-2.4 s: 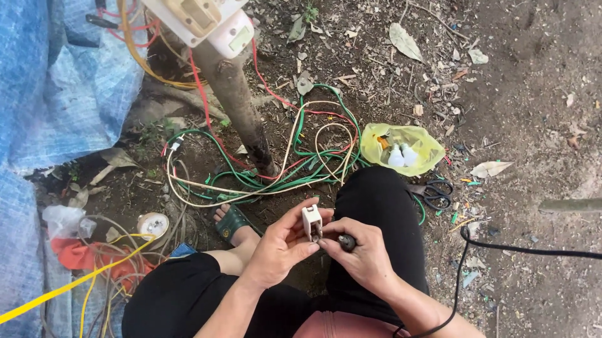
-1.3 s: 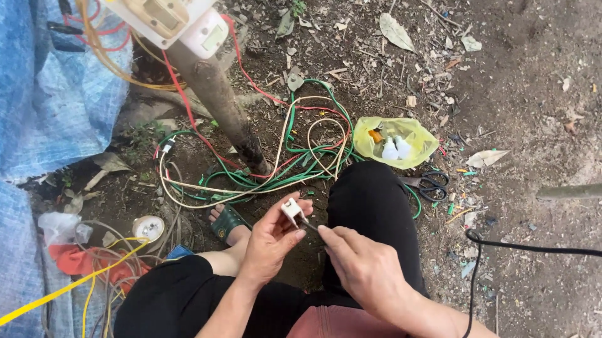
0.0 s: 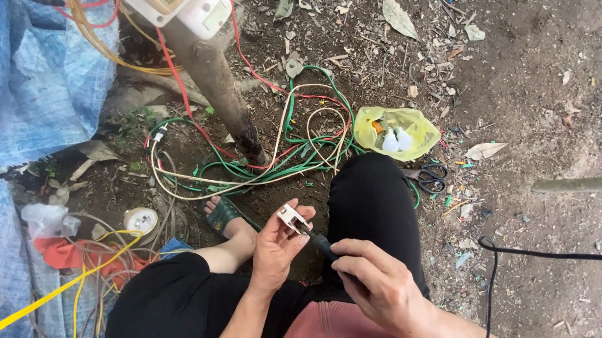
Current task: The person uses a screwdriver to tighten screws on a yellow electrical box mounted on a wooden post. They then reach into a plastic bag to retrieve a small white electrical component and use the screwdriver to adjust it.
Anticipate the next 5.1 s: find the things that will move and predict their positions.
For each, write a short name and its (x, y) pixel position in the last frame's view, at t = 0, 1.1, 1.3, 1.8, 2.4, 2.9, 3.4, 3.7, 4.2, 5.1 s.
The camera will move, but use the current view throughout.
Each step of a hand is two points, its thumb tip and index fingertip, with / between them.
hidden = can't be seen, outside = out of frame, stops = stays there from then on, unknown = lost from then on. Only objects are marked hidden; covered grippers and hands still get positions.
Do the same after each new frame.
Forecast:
black-handled screwdriver: (326, 248) (329, 255) (330, 254) (324, 257) (327, 258) (331, 260) (325, 253) stops
left hand: (308, 242)/(297, 201) (308, 240)/(300, 206) (308, 239)/(300, 206) (307, 240)/(300, 208) (308, 240)/(302, 209) (310, 243)/(306, 210) (307, 240)/(300, 210) (305, 241)/(301, 213) (301, 243)/(297, 215) (299, 245)/(295, 214)
right hand: (341, 275)/(336, 265) (323, 270)/(335, 257) (320, 272)/(338, 255) (324, 276)/(329, 262) (325, 275)/(329, 266) (333, 281)/(329, 265) (324, 274)/(328, 255) (324, 277)/(325, 256) (332, 267)/(330, 244) (332, 273)/(330, 274)

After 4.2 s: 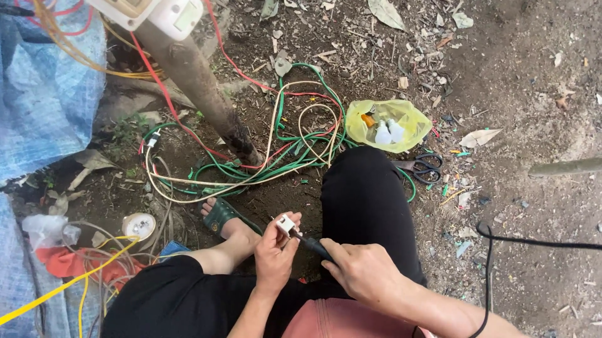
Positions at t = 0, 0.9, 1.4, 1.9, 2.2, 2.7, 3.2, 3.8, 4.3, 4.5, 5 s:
small white electrical component: (286, 224) (282, 223) (282, 223) (282, 224) (282, 221) (285, 200) (295, 219) (298, 224) (296, 224) (299, 225) (300, 227)
black-handled screwdriver: (320, 250) (319, 253) (317, 253) (312, 257) (316, 253) (302, 253) (294, 243) (305, 242) (313, 242) (313, 246) (312, 257)
left hand: (297, 242)/(292, 214) (295, 243)/(290, 213) (295, 242)/(289, 211) (297, 241)/(290, 211) (295, 241)/(289, 210) (273, 235)/(284, 188) (281, 241)/(292, 212) (285, 245)/(294, 221) stops
right hand: (327, 263)/(325, 241) (326, 270)/(323, 271) (323, 278)/(320, 272) (329, 286)/(319, 282) (323, 280)/(321, 272) (299, 271)/(295, 247) (319, 264)/(298, 264) (328, 262)/(311, 260) (332, 262)/(310, 261) (328, 269)/(313, 264) (319, 283)/(321, 262)

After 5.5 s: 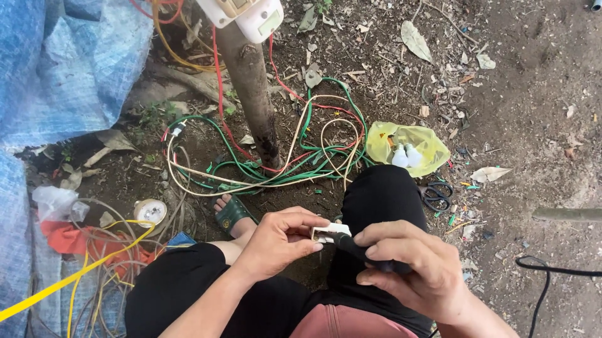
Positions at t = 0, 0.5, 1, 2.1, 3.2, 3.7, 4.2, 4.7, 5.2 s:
small white electrical component: (331, 233) (332, 233) (330, 229) (332, 227) (328, 222) (327, 221) stops
black-handled screwdriver: (365, 253) (361, 253) (350, 252) (341, 245) (338, 243) (345, 241) (355, 248) stops
left hand: (316, 250)/(328, 228) (316, 249)/(327, 229) (315, 245)/(325, 225) (319, 247)/(327, 223) (310, 235)/(322, 216) (312, 233)/(321, 215) stops
right hand: (359, 281)/(373, 255) (366, 277)/(374, 264) (358, 284)/(358, 269) (359, 268)/(352, 258) (348, 271)/(347, 256) (353, 266)/(347, 241) (349, 266)/(348, 240) (344, 272)/(345, 248) (343, 270)/(345, 244)

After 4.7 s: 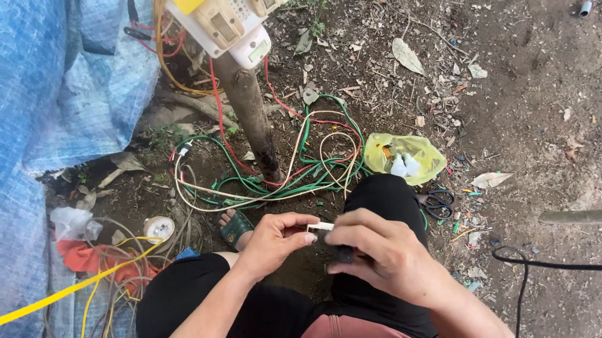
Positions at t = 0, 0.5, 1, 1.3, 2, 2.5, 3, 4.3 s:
small white electrical component: (320, 229) (321, 228) (318, 225) (318, 226) (312, 224) (314, 223) (311, 212) (296, 206)
black-handled screwdriver: (340, 251) (339, 250) (338, 251) (340, 250) (330, 238) (332, 243) (338, 245) (324, 236)
left hand: (308, 240)/(317, 222) (308, 239)/(316, 222) (306, 237)/(314, 219) (305, 238)/(314, 218) (305, 238)/(312, 218) (301, 234)/(309, 215) (297, 226)/(304, 207) (285, 216)/(287, 199)
right hand: (334, 270)/(331, 246) (334, 269)/(333, 244) (338, 265)/(335, 249) (335, 269)/(337, 248) (336, 263)/(328, 243) (328, 258)/(327, 243) (332, 258)/(330, 243) (318, 245)/(327, 237)

